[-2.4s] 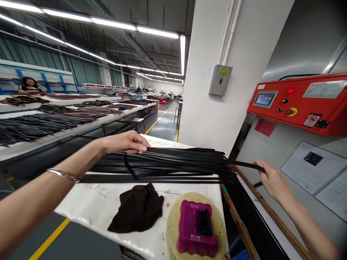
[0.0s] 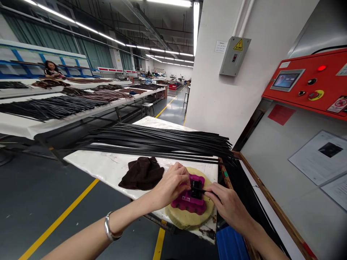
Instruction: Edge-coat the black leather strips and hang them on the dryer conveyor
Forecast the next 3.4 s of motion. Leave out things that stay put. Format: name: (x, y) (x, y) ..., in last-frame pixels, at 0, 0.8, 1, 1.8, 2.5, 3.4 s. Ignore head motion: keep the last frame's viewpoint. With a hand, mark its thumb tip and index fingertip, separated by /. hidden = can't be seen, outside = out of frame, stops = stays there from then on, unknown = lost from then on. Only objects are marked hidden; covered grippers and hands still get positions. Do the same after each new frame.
black leather strip: (230, 213) (232, 210) (231, 215) (239, 191) (229, 229) (228, 230)
left hand: (190, 186)/(188, 190) (198, 189)/(197, 192) (201, 189)/(199, 192) (198, 181)/(198, 183) (163, 166)/(168, 169) (157, 174)/(164, 179)
right hand: (207, 192)/(204, 196) (216, 191)/(214, 197) (218, 186)/(217, 192) (226, 182)/(217, 179) (207, 189)/(202, 191) (209, 193)/(205, 195)

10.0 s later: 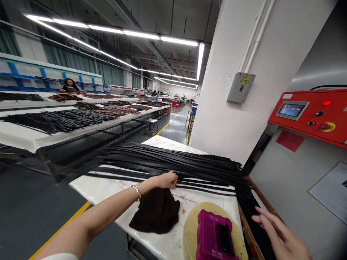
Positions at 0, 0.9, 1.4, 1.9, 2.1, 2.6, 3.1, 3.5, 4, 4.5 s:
black leather strip: (160, 183) (239, 185) (285, 250) (271, 257) outside outside outside outside outside (288, 244)
left hand: (174, 189)/(174, 186) (234, 180)/(233, 177) (235, 223)/(229, 218) (225, 231)/(219, 230) (224, 229)/(218, 233) (220, 231)/(216, 237) (217, 231)/(215, 237) (230, 238)/(231, 243) (237, 241)/(236, 243) (237, 227)/(238, 229)

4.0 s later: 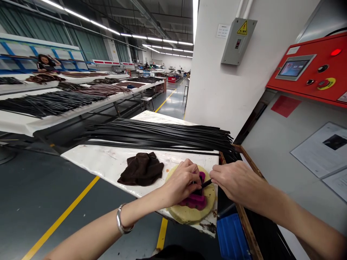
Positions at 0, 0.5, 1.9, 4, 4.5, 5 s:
black leather strip: (230, 206) (239, 184) (229, 228) hidden hidden hidden
left hand: (203, 187)/(202, 188) (200, 176)/(200, 178) (153, 173)/(165, 181) unknown
right hand: (222, 178)/(220, 186) (226, 177)/(219, 174) (212, 189)/(207, 192) unknown

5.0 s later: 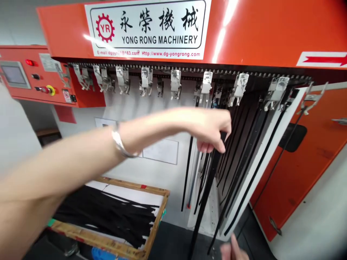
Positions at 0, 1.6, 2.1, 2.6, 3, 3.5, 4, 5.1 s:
black leather strip: (203, 202) (210, 176) hidden hidden hidden hidden hidden hidden
left hand: (222, 151)/(218, 149) (233, 119)/(222, 119) unknown

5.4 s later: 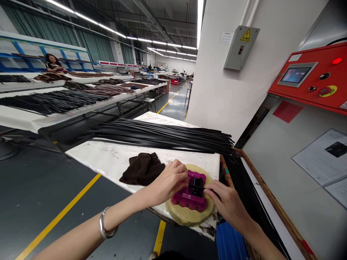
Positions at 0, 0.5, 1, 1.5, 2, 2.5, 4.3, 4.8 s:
black leather strip: (228, 206) (233, 198) (234, 192) (237, 196) (222, 227) (226, 229) hidden hidden
left hand: (188, 184)/(186, 188) (200, 187)/(199, 189) (206, 190)/(206, 191) (184, 144)/(187, 149) (150, 164)/(159, 168) (153, 165)/(160, 170) unknown
right hand: (208, 190)/(204, 193) (219, 183)/(220, 189) (225, 179)/(224, 182) (218, 183)/(212, 181) (206, 190)/(202, 190) (212, 193)/(208, 193) unknown

